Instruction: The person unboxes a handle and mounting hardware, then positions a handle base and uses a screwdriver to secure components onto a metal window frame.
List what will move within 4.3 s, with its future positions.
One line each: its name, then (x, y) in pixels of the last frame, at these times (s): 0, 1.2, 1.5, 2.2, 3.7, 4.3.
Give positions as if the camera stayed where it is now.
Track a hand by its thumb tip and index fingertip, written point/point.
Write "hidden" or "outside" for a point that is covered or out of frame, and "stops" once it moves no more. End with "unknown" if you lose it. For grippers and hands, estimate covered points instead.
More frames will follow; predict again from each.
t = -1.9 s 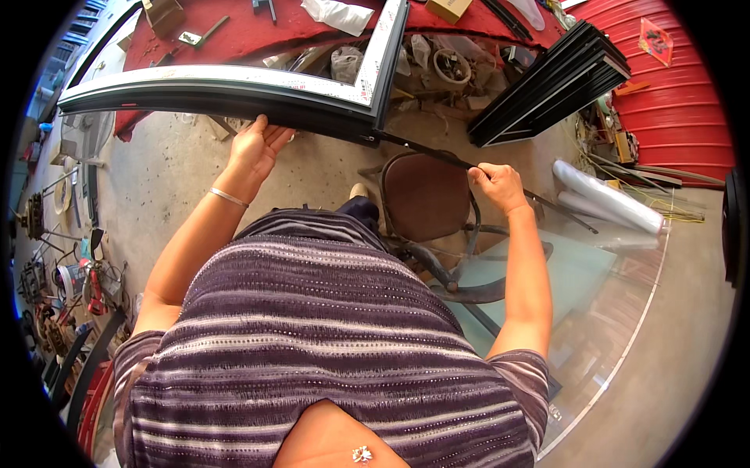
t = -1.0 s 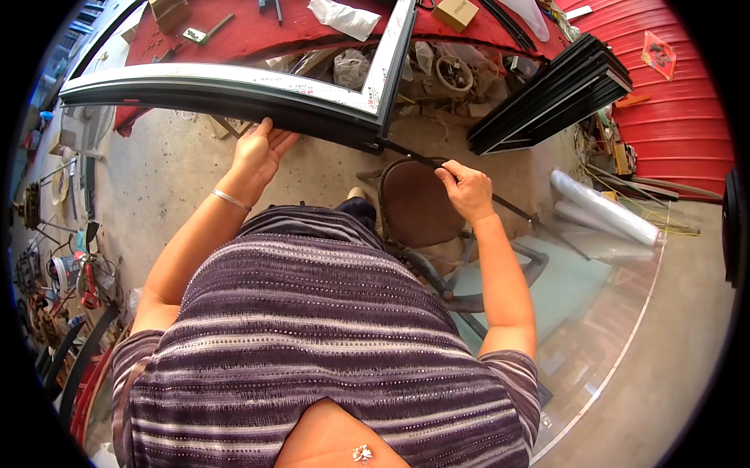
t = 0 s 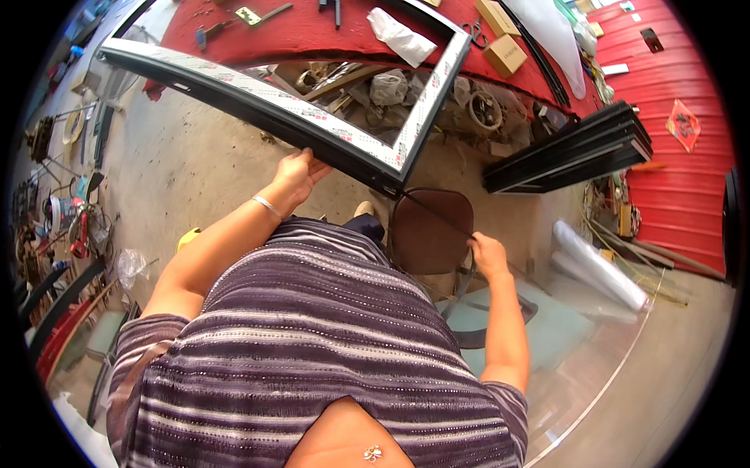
black metal window frame with white protective film: (234, 96) (231, 99) (229, 93) (222, 89) (202, 78) (210, 72)
long thin black strip: (466, 235) (466, 235) (448, 222) (412, 201) hidden hidden
left hand: (308, 144)/(320, 148) (318, 155)/(327, 155) (323, 163)/(329, 155) (312, 157)/(316, 152) (255, 119)/(236, 109) (258, 113)/(248, 111)
right hand: (468, 238)/(472, 235) (520, 260)/(518, 259) (492, 243)/(490, 241) (410, 207)/(423, 200) (273, 122)/(295, 103) (267, 104)/(293, 93)

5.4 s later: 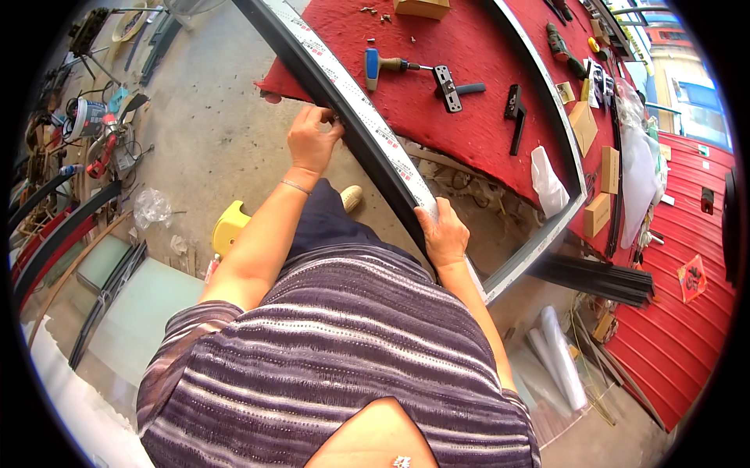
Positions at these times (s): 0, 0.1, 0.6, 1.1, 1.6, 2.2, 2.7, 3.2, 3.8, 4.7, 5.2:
black metal window frame with white protective film: (354, 117) (352, 115) (354, 117) (347, 117) (337, 103) (354, 111) (358, 112) (352, 104) (347, 103) (350, 107) (343, 144)
black window handle with mounting base: (449, 89) (449, 89) (449, 89) (449, 89) (469, 103) (397, 270) (331, 273) (309, 233) (292, 206) (278, 173) (304, 180)
left hand: (338, 119)/(332, 116) (334, 116)/(328, 112) (330, 114)/(325, 110) (279, 82)/(291, 76) (301, 70)/(331, 46) (311, 65)/(336, 45) (314, 67)/(339, 44) (319, 69)/(342, 47) (320, 73)/(345, 51) (310, 74)/(334, 56) (296, 110)/(320, 88)
right hand: (417, 207)/(436, 203) (417, 207)/(436, 203) (416, 206)/(435, 202) (436, 112)/(467, 104) (454, 108)/(469, 112) (381, 267)/(401, 277) (317, 269)/(335, 281) (292, 232)/(313, 244) (281, 207)/(303, 219) (268, 170)/(283, 178) (294, 185)/(310, 184)

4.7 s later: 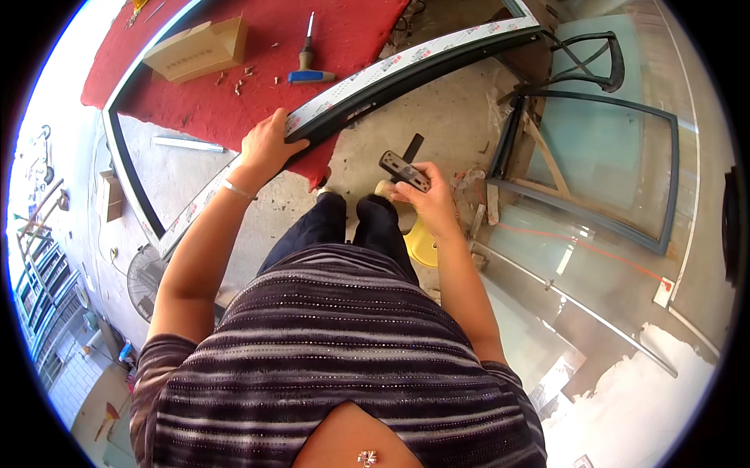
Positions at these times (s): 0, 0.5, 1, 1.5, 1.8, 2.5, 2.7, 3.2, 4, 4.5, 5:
black metal window frame with white protective film: (354, 96) (382, 106) (381, 108) (379, 110) (381, 106) (381, 106) (378, 106) (371, 122) stops
black window handle with mounting base: (405, 170) (405, 153) (396, 139) (392, 134) (384, 131) (387, 126) (387, 124) (392, 126) (391, 135) stops
left hand: (305, 139)/(288, 117) (343, 152)/(322, 129) (339, 154)/(317, 129) (335, 155)/(315, 130) (336, 154)/(315, 130) (336, 152)/(315, 128) (335, 153)/(314, 127) (384, 188)/(386, 171) (401, 141)/(373, 128) (395, 130)/(379, 126) (392, 130)/(376, 131)
right hand: (401, 179)/(408, 167) (409, 164)/(409, 149) (398, 146)/(398, 137) (400, 127)/(387, 124) (415, 107)/(378, 109) (408, 97)/(383, 89) (417, 97)/(382, 88) (433, 99)/(385, 92) (398, 108)/(383, 114) (454, 87)/(457, 96) (271, 73)/(271, 74)

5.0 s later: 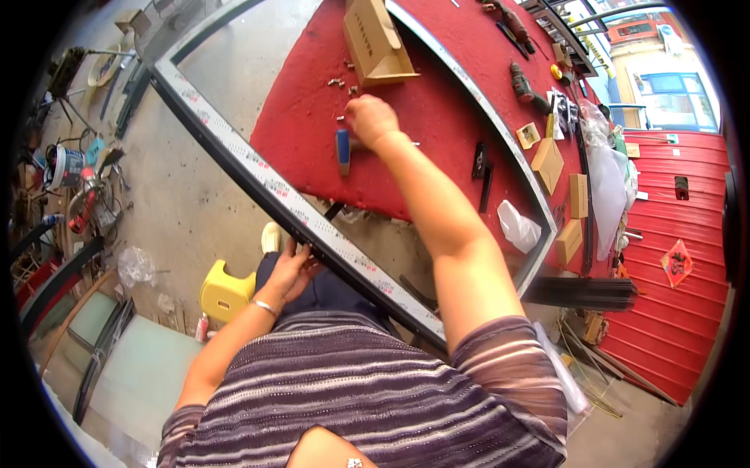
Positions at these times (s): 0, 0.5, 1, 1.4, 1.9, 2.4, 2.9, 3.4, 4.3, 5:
blue and tan T-handle screwdriver: (349, 147) (349, 147) (349, 147) (349, 147) (349, 147) (362, 133) (362, 135) (359, 134) (350, 138) (348, 137)
small silver screw: hidden hidden hidden (434, 146) (419, 138) (418, 107) (415, 107) (412, 104) (403, 99) (389, 96)
left hand: (307, 242)/(306, 226) (306, 244)/(305, 226) (311, 257)/(305, 229) (308, 252)/(306, 226) (294, 237)/(309, 228) (299, 230)/(315, 223) (298, 228)/(311, 220) (297, 230)/(311, 221) (307, 227)/(315, 219) (307, 231)/(315, 224)
right hand: (354, 115)/(354, 114) (364, 109)/(365, 105) (337, 83)/(349, 85) (439, 138)/(439, 136) (424, 129)/(422, 130) (424, 98)/(428, 95) (418, 98)/(421, 95) (414, 97)/(417, 92) (402, 95)/(401, 93) (386, 94)/(389, 90)

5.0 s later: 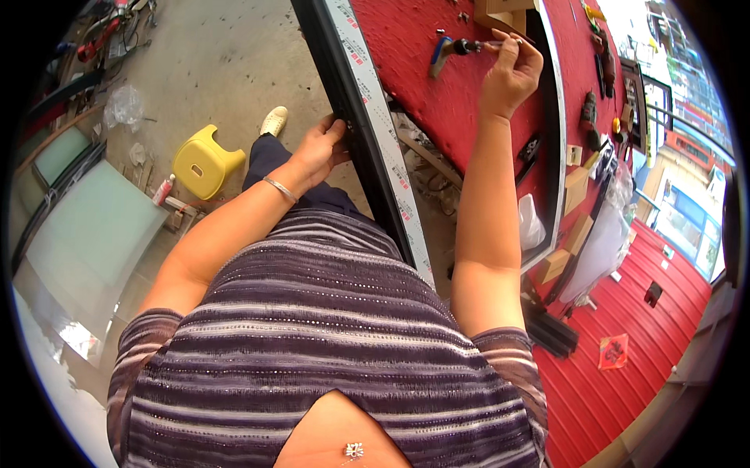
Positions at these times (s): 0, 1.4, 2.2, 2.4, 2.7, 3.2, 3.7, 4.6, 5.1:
blue and tan T-handle screwdriver: (454, 48) (476, 75) (347, 254) (358, 258) (360, 243) (361, 229) (367, 220) (386, 171) (400, 177)
small silver screw: (513, 41) (549, 77) (374, 248) (403, 221) (371, 180) (349, 146) (351, 137) hidden hidden
right hand: (513, 38)/(516, 36) (465, 76)/(475, 66) (345, 264)/(357, 253) (364, 269)/(371, 256) (375, 255)/(373, 248) (365, 235)/(376, 238) (370, 227)/(387, 228) (384, 182)/(395, 153) (382, 192)/(407, 149)

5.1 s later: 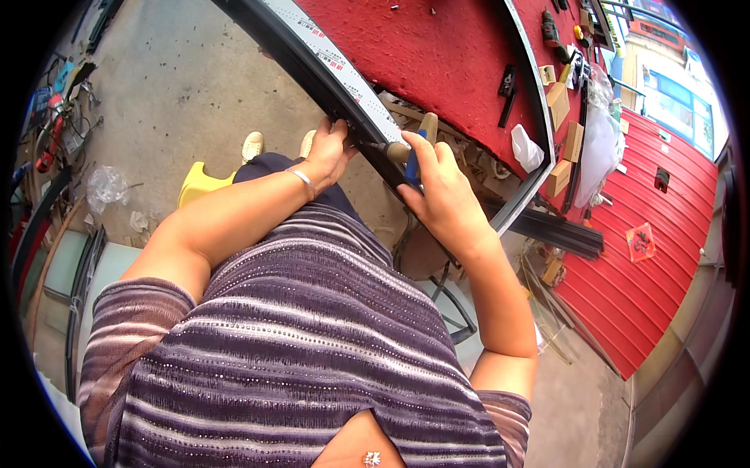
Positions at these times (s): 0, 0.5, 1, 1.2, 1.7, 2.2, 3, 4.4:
right hand: (402, 176)/(410, 134) (405, 152)/(420, 135) (409, 168)/(414, 129) (412, 179)/(415, 147) (407, 174)/(413, 143) (416, 162)/(427, 128) (416, 169)/(416, 147) (415, 156)/(426, 132)

